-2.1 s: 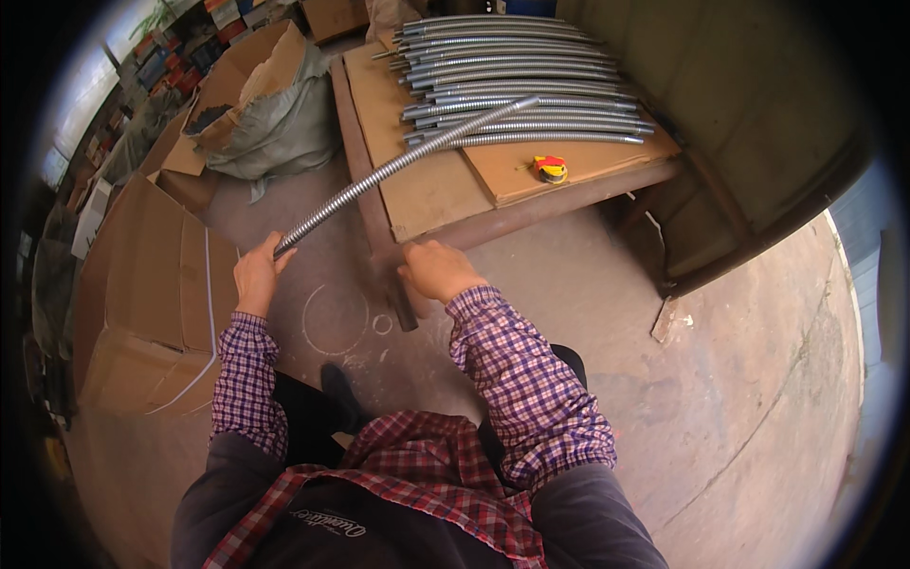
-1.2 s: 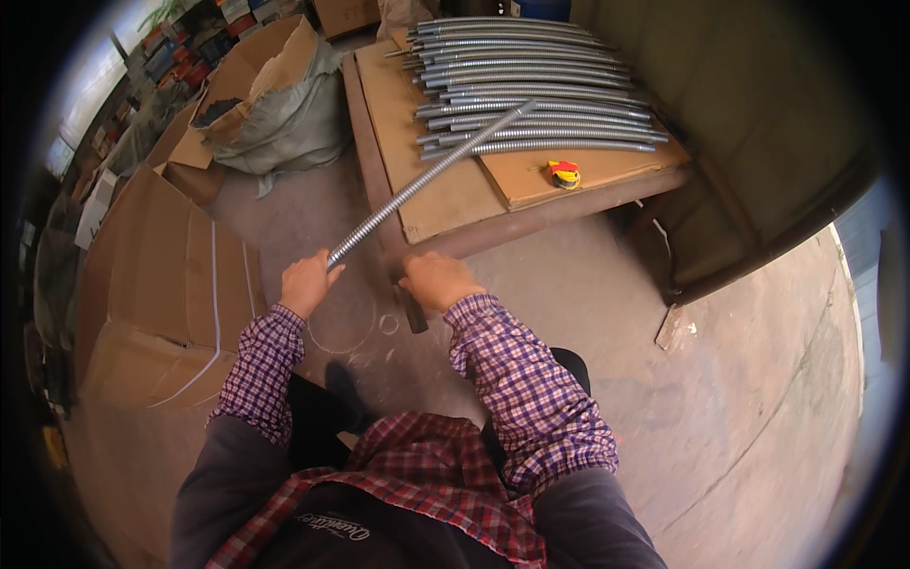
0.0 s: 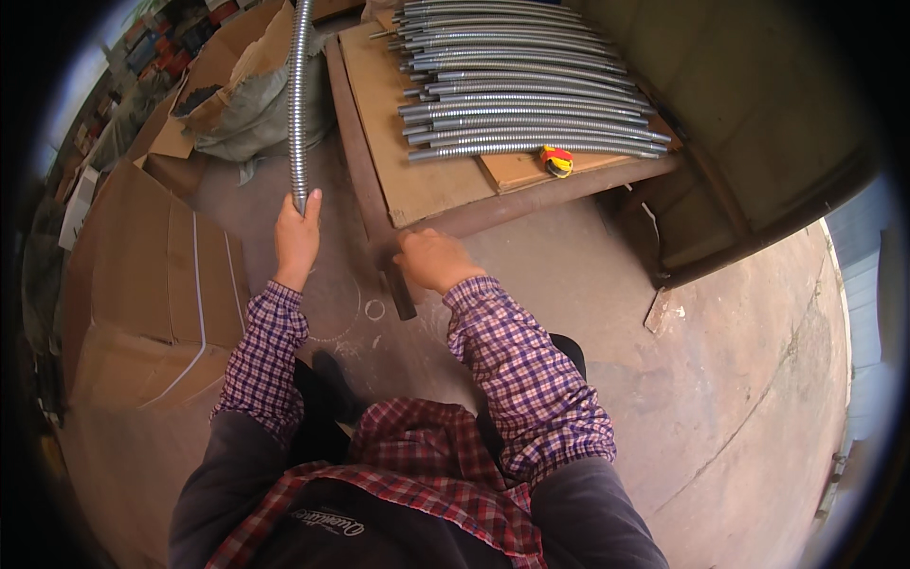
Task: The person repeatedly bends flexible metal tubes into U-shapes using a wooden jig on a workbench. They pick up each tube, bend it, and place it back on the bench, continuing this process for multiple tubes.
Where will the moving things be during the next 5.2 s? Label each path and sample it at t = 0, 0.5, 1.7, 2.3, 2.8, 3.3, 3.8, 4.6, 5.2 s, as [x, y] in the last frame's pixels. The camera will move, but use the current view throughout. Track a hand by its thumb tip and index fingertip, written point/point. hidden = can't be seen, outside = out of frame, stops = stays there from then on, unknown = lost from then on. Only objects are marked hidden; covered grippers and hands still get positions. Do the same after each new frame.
corrugated silver metal tube: [296, 100] [328, 111] [377, 264] [370, 264] [306, 247] [270, 296] [291, 279] [377, 259] [376, 260]
left hand: [318, 191]/[311, 208] [322, 209]/[313, 222] [366, 272]/[365, 265] [370, 270]/[363, 265] [288, 262]/[284, 258] [261, 306]/[256, 300] [284, 286]/[279, 280] [380, 268]/[371, 264] [377, 272]/[373, 265]
right hand: [397, 260]/[407, 250] [426, 187]/[438, 179] [502, 202]/[492, 217] [512, 202]/[495, 211] [479, 162]/[467, 183] [462, 156]/[452, 174] [436, 156]/[427, 176] [371, 174]/[376, 197] [246, 340]/[252, 318]

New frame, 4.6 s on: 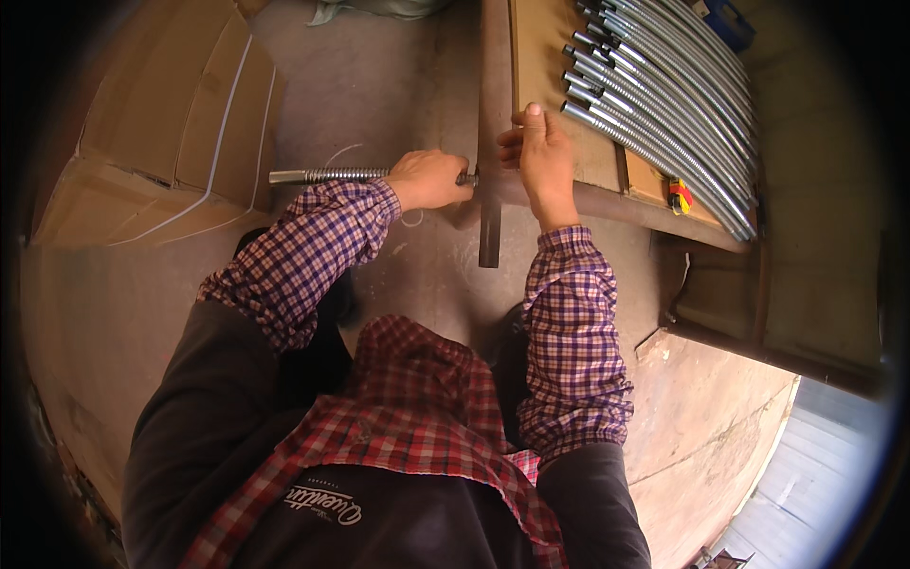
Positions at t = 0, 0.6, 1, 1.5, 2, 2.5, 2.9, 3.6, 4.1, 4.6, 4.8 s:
corrugated silver metal tube: [466, 179] [472, 185] [455, 184] [478, 192] [458, 181] [452, 179] [461, 181] [309, 144] outside [481, 28] [523, 4]
left hand: [467, 191]/[455, 180] [460, 192]/[457, 183] [398, 244]/[395, 224] [531, 214]/[530, 206] [532, 235]/[558, 180] [527, 219]/[546, 173] [505, 214]/[525, 192] [403, 176]/[399, 138] [464, 221]/[449, 240] [446, 197]/[435, 197] [461, 184]/[443, 196]
right hand: [529, 104]/[513, 125] [280, 211]/[293, 184] [322, 256]/[356, 248] [638, 243]/[645, 233] [616, 225]/[605, 219] [613, 208]/[599, 213] [626, 232]/[630, 236] [466, 179]/[478, 149] [517, 141]/[532, 156] [471, 192]/[460, 242] [507, 186]/[496, 214]

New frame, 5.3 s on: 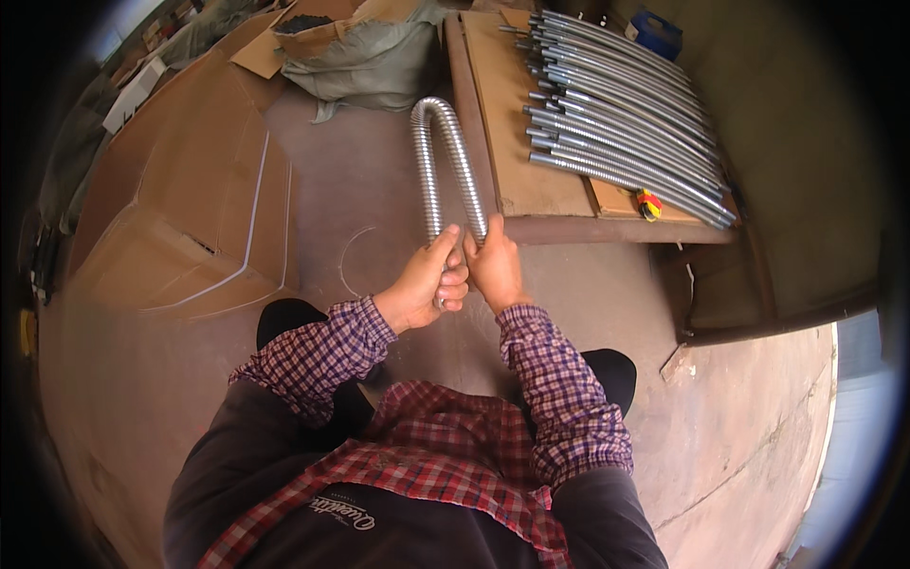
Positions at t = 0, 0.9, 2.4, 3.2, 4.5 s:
corrugated silver metal tube: [636, 184] [636, 184] [643, 149] [467, 240] [392, 210]
left hand: [454, 221]/[446, 260] [400, 165]/[403, 165] [491, 154]/[491, 136] [451, 249]/[448, 235] [371, 218]/[362, 222]
right hand: [465, 231]/[484, 227] [468, 227]/[470, 228] [612, 181]/[615, 183] [549, 226]/[537, 236] [583, 189]/[564, 202]

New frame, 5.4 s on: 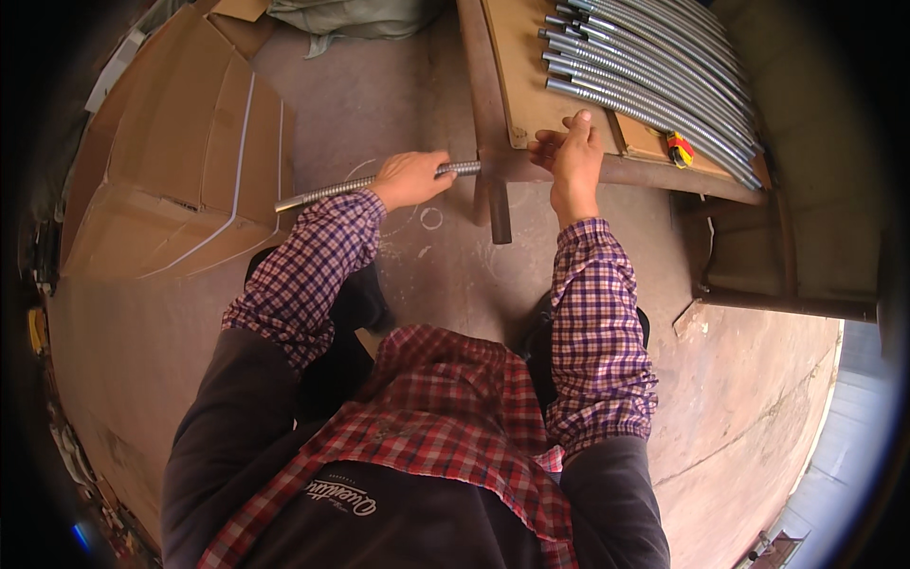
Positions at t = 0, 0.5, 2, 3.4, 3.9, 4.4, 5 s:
corrugated silver metal tube: [466, 166] [472, 171] [487, 182] [475, 160] [309, 161] outside outside
left hand: [451, 177]/[441, 171] [470, 184]/[462, 171] [516, 190]/[520, 174] [549, 183]/[562, 144] [377, 142]/[368, 132] [420, 122]/[448, 126] [460, 112]/[447, 102]
right hand: [585, 111]/[562, 121] [496, 103]/[494, 121] [511, 174]/[528, 168] [618, 160]/[620, 175] [529, 131]/[605, 109] [522, 103]/[547, 95] [489, 122]/[474, 165]

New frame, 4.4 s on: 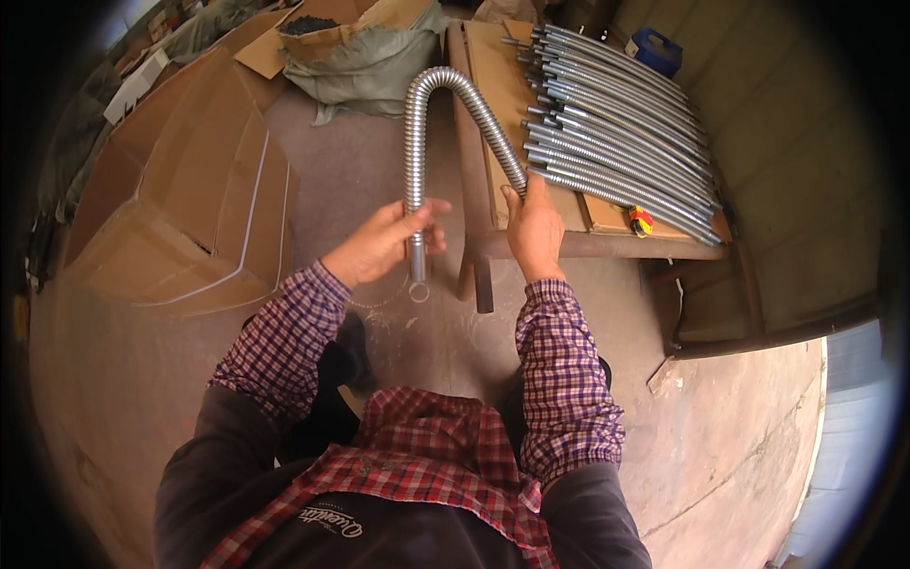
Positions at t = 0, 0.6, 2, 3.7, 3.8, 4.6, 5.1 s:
corrugated silver metal tube: [435, 75] [488, 92] [101, 218] hidden hidden hidden hidden
corrugated silver metal tube: [628, 202] [628, 202] [628, 202] [508, 230] [494, 236] [453, 251] [452, 252]
left hand: [425, 205]/[444, 209] [454, 198]/[443, 188] [292, 134]/[329, 135] [400, 236]/[398, 220] [406, 245]/[403, 229] [459, 256]/[448, 248] [457, 257]/[448, 249]
right hand: [504, 191]/[524, 183] [477, 206]/[464, 242] [492, 203]/[483, 210] [627, 239]/[611, 234] [611, 241]/[594, 236] [550, 238]/[533, 244] [550, 239]/[533, 244]

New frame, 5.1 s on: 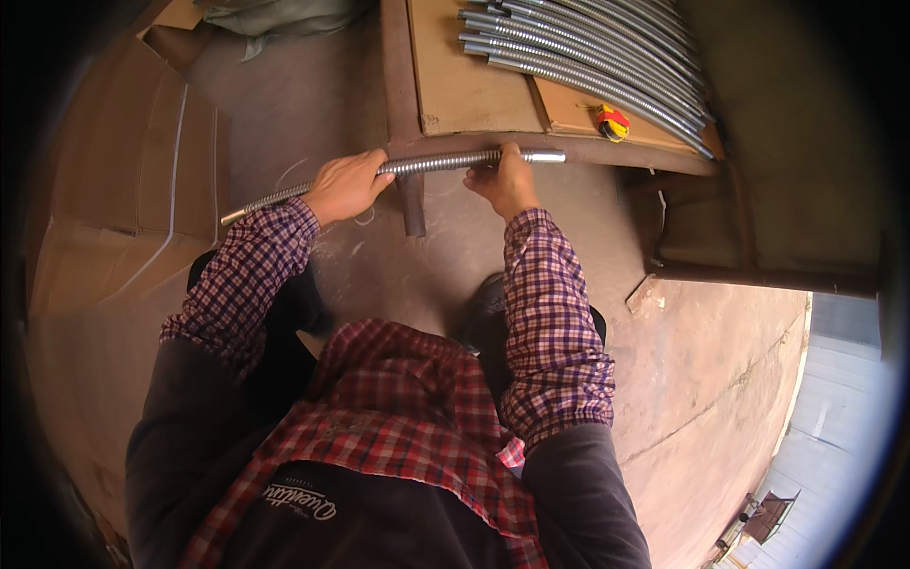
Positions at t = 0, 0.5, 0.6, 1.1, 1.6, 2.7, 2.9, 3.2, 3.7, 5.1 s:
corrugated silver metal tube: [388, 168] [355, 146] [310, 126] [237, 205] [244, 188] [373, 168] [376, 161] [374, 161] [361, 175] [381, 169]
left hand: [387, 176]/[377, 167] [349, 152]/[340, 145] [297, 142]/[291, 137] [231, 207]/[227, 204] [249, 189]/[244, 183] [390, 165]/[387, 156] [393, 166]/[380, 166] [391, 172]/[390, 163] [400, 193]/[391, 159] [473, 180]/[484, 127]
right hand: [504, 145]/[484, 151] [492, 120]/[476, 143] [493, 109]/[482, 133] [500, 94]/[490, 112] [497, 100]/[490, 117] [295, 122]/[312, 126] [238, 206]/[255, 193] [243, 226]/[252, 210] [350, 191]/[365, 206] [535, 145]/[517, 151]

